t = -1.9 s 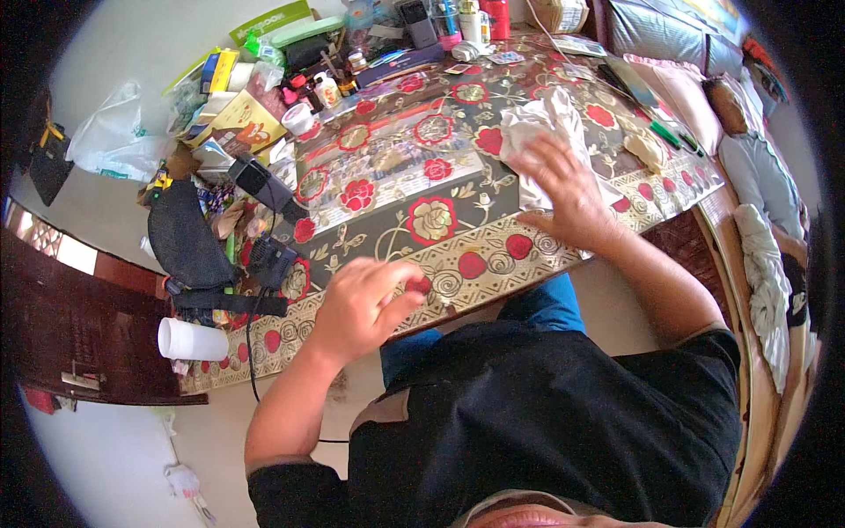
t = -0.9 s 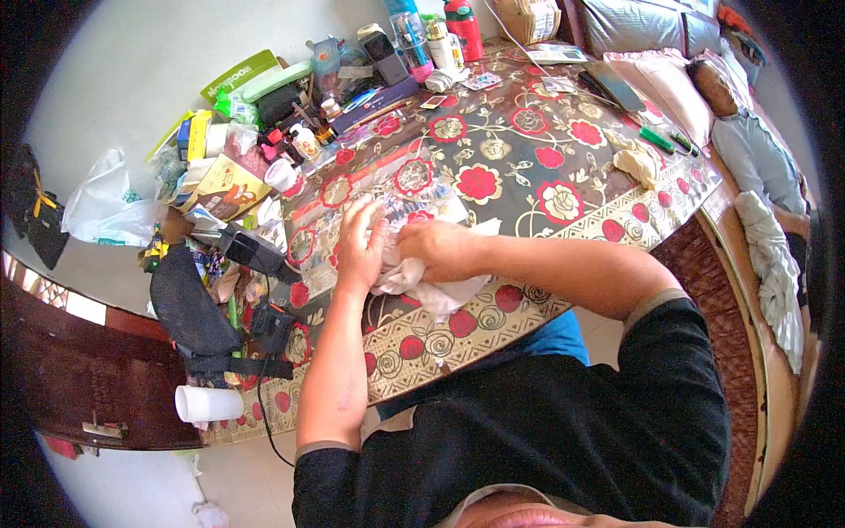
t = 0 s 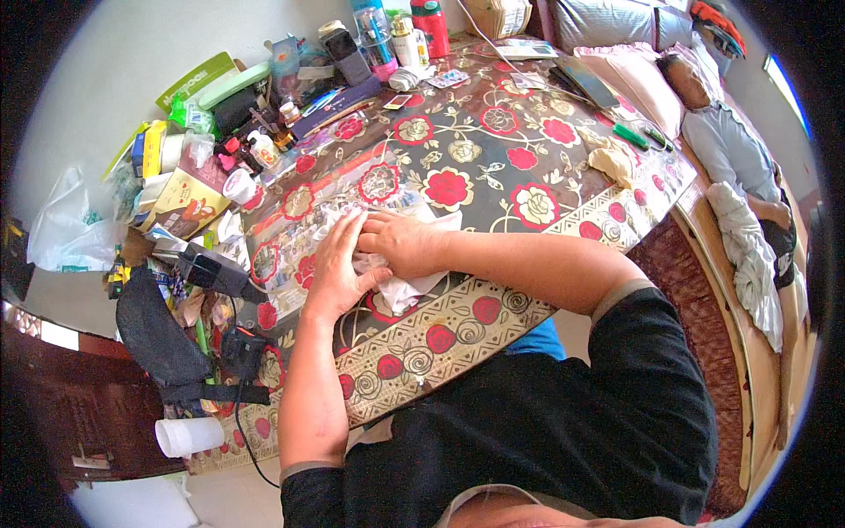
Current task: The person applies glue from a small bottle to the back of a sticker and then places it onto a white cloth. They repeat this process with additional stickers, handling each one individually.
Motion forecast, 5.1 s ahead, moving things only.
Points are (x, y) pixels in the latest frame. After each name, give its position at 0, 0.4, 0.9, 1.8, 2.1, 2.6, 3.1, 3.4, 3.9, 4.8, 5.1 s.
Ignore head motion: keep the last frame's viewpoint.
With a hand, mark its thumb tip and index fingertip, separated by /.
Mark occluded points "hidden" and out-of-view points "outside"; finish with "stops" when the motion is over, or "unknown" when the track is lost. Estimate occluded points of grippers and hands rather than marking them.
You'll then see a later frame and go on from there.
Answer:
white cloth: (403, 271) (430, 262) (408, 268) (414, 311) stops
small red and yellow sachet: (397, 102) (397, 102) (397, 102) (399, 104) (371, 148) (353, 221) (357, 222) (365, 237) (361, 239) (357, 231) (362, 229)
left hand: (393, 270)/(364, 215) (386, 270)/(379, 251) (345, 238)/(344, 226) (384, 251)/(381, 231) (360, 228)/(351, 206) (352, 229)/(352, 226) (349, 229)/(354, 229) (356, 230)/(359, 236) (351, 230)/(354, 239) (365, 238)/(362, 241) (355, 231)/(361, 236)
right hand: (379, 268)/(350, 243) (434, 263)/(417, 242) (411, 270)/(379, 242) (397, 110)/(402, 103) (375, 135)/(372, 144) (360, 218)/(362, 219) (359, 208)/(360, 217) (360, 218)/(363, 221) (361, 219)/(366, 221) (361, 216)/(365, 216) (359, 204)/(361, 210)

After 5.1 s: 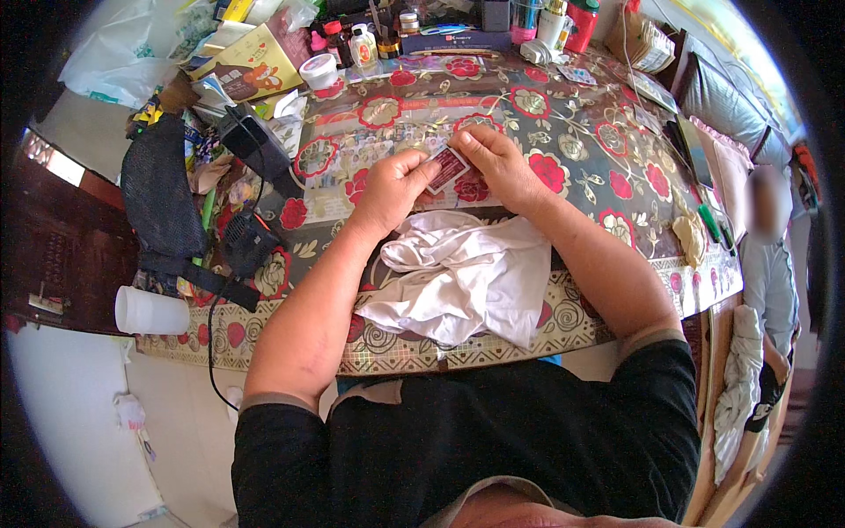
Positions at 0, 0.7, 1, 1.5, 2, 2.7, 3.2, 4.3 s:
small red and yellow sachet: (446, 169) (436, 171) (433, 170) (435, 159) (431, 157) (438, 152) (439, 154) (437, 162)
left hand: (436, 167)/(438, 175) (429, 162)/(431, 171) (421, 157)/(430, 171) (420, 145)/(435, 144) (425, 156)/(429, 159) (440, 167)/(438, 168) (440, 162)/(440, 166) (444, 171)/(436, 171)
right hand: (456, 142)/(452, 149) (449, 164)/(445, 159) (462, 156)/(443, 125) (450, 155)/(455, 156) (453, 158)/(456, 168) (448, 155)/(448, 160) (450, 152)/(452, 162) (444, 153)/(444, 158)

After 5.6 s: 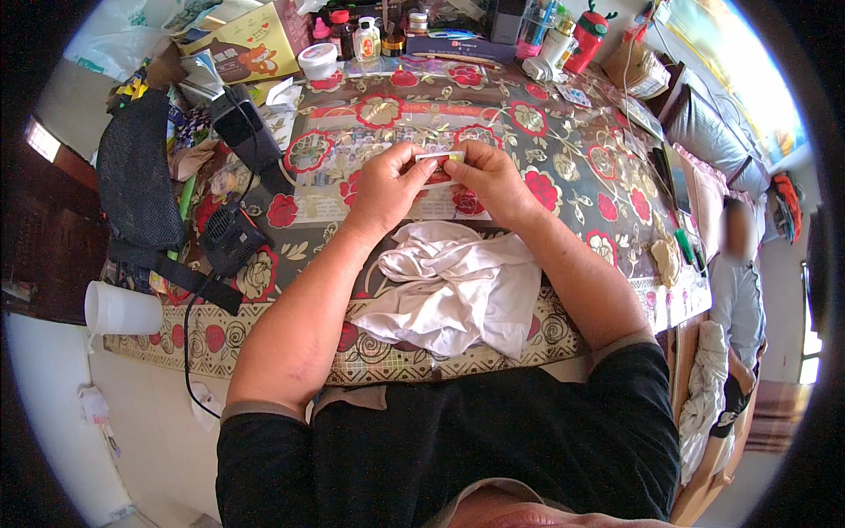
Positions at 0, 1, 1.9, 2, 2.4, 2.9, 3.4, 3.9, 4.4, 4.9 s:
small red and yellow sachet: (440, 168) (439, 165) (434, 158) (435, 154) (441, 104) (416, 17) (415, 17) (412, 116) (424, 179) (424, 179)
left hand: (432, 162)/(431, 167) (441, 174)/(430, 181) (425, 156)/(420, 170) (424, 154)/(420, 168) (427, 162)/(427, 153) (435, 168)/(434, 151) (436, 170)/(436, 157) (412, 148)/(401, 124) (431, 173)/(432, 146) (432, 176)/(433, 153)
right hand: (447, 162)/(440, 163) (447, 161)/(441, 168) (459, 153)/(460, 167) (464, 149)/(464, 161) (479, 110)/(478, 121) (454, 32)/(453, 39) (447, 26)/(448, 34) (446, 107)/(450, 113) (425, 30)/(433, 15) (421, 31)/(420, 14)

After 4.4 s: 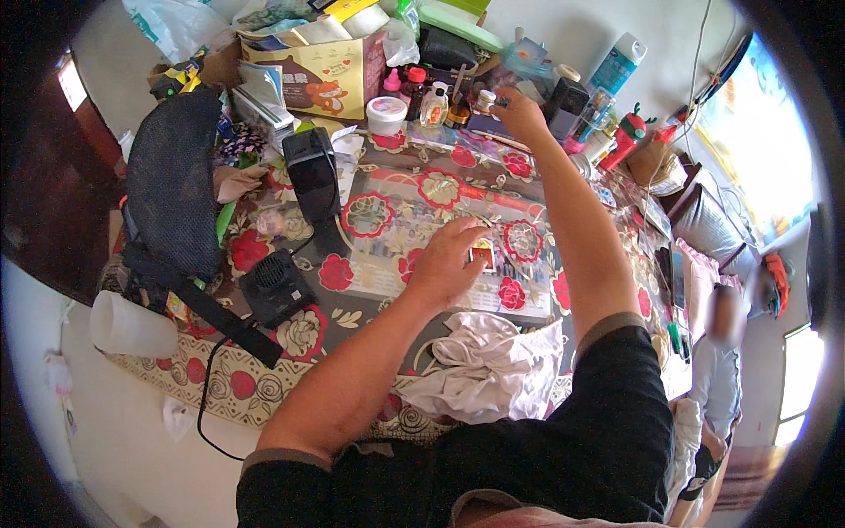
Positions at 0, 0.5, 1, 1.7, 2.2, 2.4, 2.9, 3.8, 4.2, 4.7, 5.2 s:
tiny white-capped bottle: hidden hidden (499, 134) (526, 270) (524, 264) (519, 262) (518, 256) (532, 135) (514, 107) (496, 94) hidden
left hand: (479, 260)/(485, 235) (481, 264)/(485, 242) (482, 271)/(490, 236) (477, 299)/(481, 275) (478, 285)/(488, 247) (484, 284)/(490, 250) (484, 270)/(488, 241) (478, 259)/(482, 229) (479, 264)/(481, 239) (482, 261)/(484, 244) (487, 261)/(488, 247)
right hand: (489, 109)/(497, 94) (482, 106)/(483, 87) (491, 139)/(504, 135) (508, 278)/(510, 257) (500, 272)/(506, 251) (494, 275)/(496, 260) (500, 252)/(489, 259) (522, 139)/(530, 130) (508, 109)/(515, 101) (490, 99)/(492, 86) (483, 115)/(488, 102)

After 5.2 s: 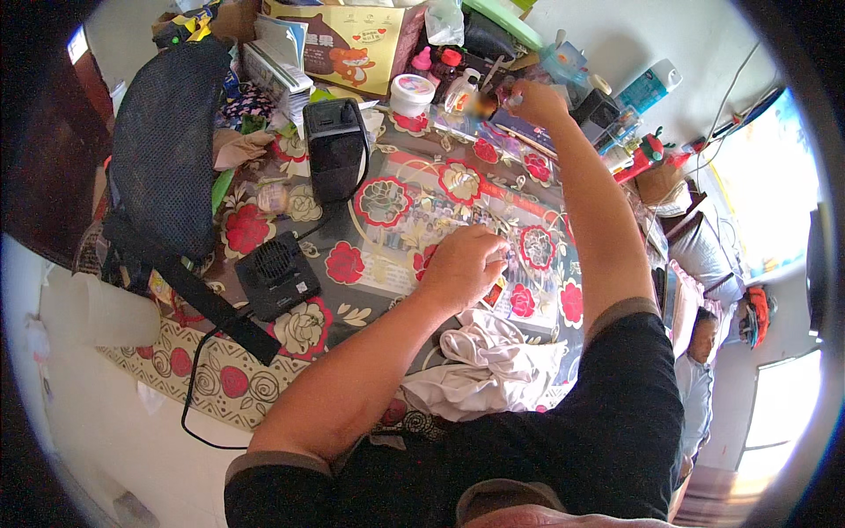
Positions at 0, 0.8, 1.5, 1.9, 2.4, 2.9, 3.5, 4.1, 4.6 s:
small jar with silver lid: (512, 98) (529, 160) stops
tiny glue bottle with orange contents: hidden hidden hidden hidden (513, 105) (529, 260) (542, 276) (532, 274) (516, 256)
small white bottle cap: hidden hidden hidden hidden hidden (521, 250) (528, 263) (519, 268) (542, 261)
left hand: (501, 264)/(503, 249) (501, 267)/(503, 253) (504, 272)/(503, 259) (503, 272)/(503, 261) (501, 264)/(505, 244) (522, 272)/(515, 239) (530, 276)/(523, 261) (508, 268)/(510, 254) (491, 252)/(503, 241)
right hand: (508, 110)/(515, 97) (496, 99)/(501, 100) (496, 94)/(509, 95) (505, 99)/(512, 109) (511, 108)/(521, 114) (534, 236)/(514, 269) (527, 277)/(524, 267) (519, 292)/(525, 249) (530, 276)/(539, 238)

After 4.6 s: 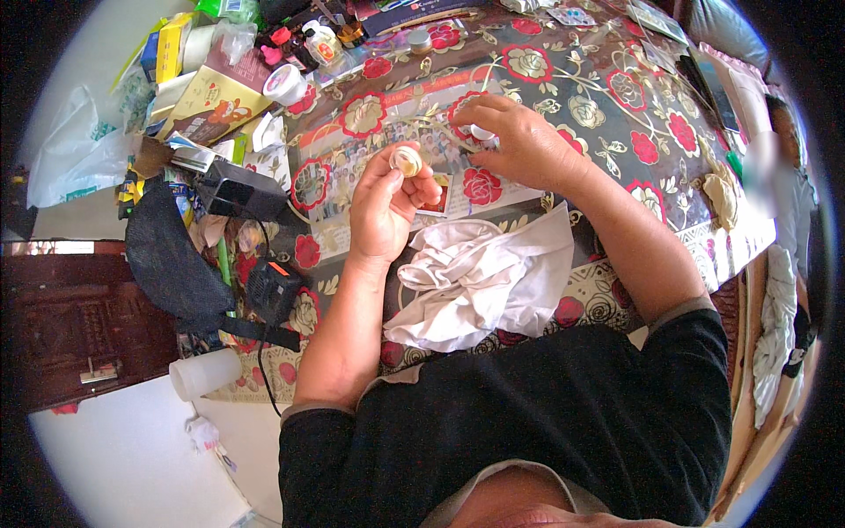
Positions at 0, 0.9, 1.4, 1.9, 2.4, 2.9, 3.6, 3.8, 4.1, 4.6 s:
small red and yellow sachet: (434, 197) (431, 191) (401, 180) (427, 201) (457, 230) (513, 277) hidden hidden hidden hidden
tiny glue bottle with orange contents: (407, 161) (470, 172) hidden hidden hidden hidden (462, 177) stops
left hand: (395, 169)/(412, 146) (439, 201)/(424, 165) (422, 181)/(403, 167) (403, 179)/(410, 178) (436, 208)/(432, 212) (499, 276)/(494, 269) outside outside outside outside
right hand: (480, 155)/(453, 113) (478, 180)/(466, 158) (466, 177)/(447, 137) (439, 190)/(440, 186) (459, 206)/(466, 200) (525, 270)/(543, 254) outside outside outside outside/(603, 512)

